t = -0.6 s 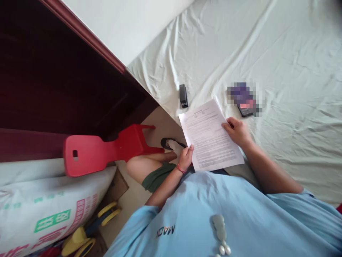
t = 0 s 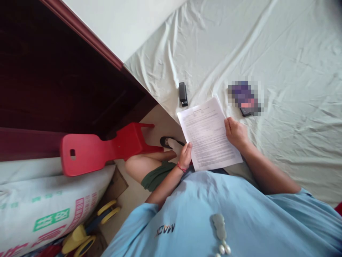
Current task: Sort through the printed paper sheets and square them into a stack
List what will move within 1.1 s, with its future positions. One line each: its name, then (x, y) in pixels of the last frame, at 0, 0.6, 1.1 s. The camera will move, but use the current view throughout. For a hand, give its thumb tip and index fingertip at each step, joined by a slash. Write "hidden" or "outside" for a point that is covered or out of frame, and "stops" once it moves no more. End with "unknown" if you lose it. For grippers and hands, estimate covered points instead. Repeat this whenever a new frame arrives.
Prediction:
left hand: (191, 142)/(195, 142) (190, 142)/(195, 141) (191, 141)/(186, 151)

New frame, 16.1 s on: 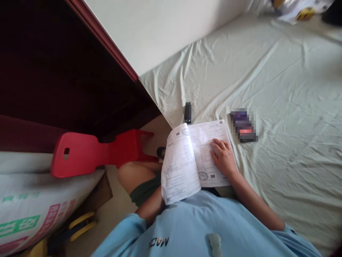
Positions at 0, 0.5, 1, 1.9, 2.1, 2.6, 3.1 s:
right hand: (212, 150)/(209, 144) (212, 150)/(208, 144) (212, 150)/(208, 145) (219, 147)/(222, 141) (219, 147)/(220, 141) (219, 146)/(219, 146) (222, 145)/(220, 144)

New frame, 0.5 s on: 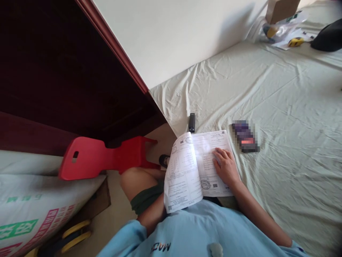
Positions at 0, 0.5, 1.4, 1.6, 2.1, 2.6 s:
right hand: (214, 158)/(211, 152) (215, 159)/(211, 153) (222, 156)/(225, 150) (221, 156)/(222, 150) (222, 154)/(221, 155) (224, 154)/(223, 153)

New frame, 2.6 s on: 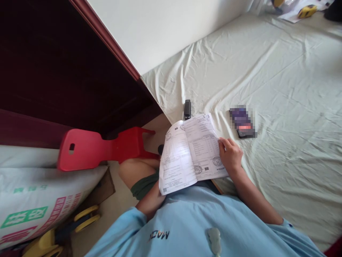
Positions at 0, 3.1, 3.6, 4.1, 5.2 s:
stack of printed paper sheets: (192, 152) hidden (194, 155) (208, 148) (204, 157)
right hand: (220, 141)/(219, 141) (200, 171)/(193, 167) (200, 168)/(193, 165) (183, 192)/(172, 186) (207, 128)/(205, 128)

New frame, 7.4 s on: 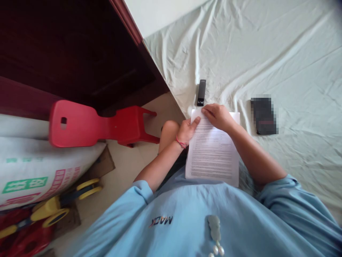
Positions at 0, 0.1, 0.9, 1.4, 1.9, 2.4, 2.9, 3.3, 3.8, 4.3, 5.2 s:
stack of printed paper sheets: (213, 148) (213, 148) (215, 136) (216, 135) (216, 136) (219, 143) (218, 147) (218, 146) (217, 144) stops
left hand: (202, 117)/(201, 125) (200, 116)/(199, 124) (197, 114)/(196, 120) (198, 114)/(198, 117) (197, 113)/(198, 117) (199, 124)/(197, 129) (200, 135)/(195, 138) (204, 155)/(206, 155) (202, 152)/(204, 156) stops
right hand: (203, 110)/(203, 117) (204, 109)/(204, 116) (206, 99)/(207, 106) (207, 102)/(196, 94) (207, 106)/(196, 96) (221, 110)/(217, 110) (222, 112)/(219, 114) (222, 113)/(220, 113) (229, 111)/(225, 112) (233, 109)/(233, 105) (233, 111)/(230, 112)

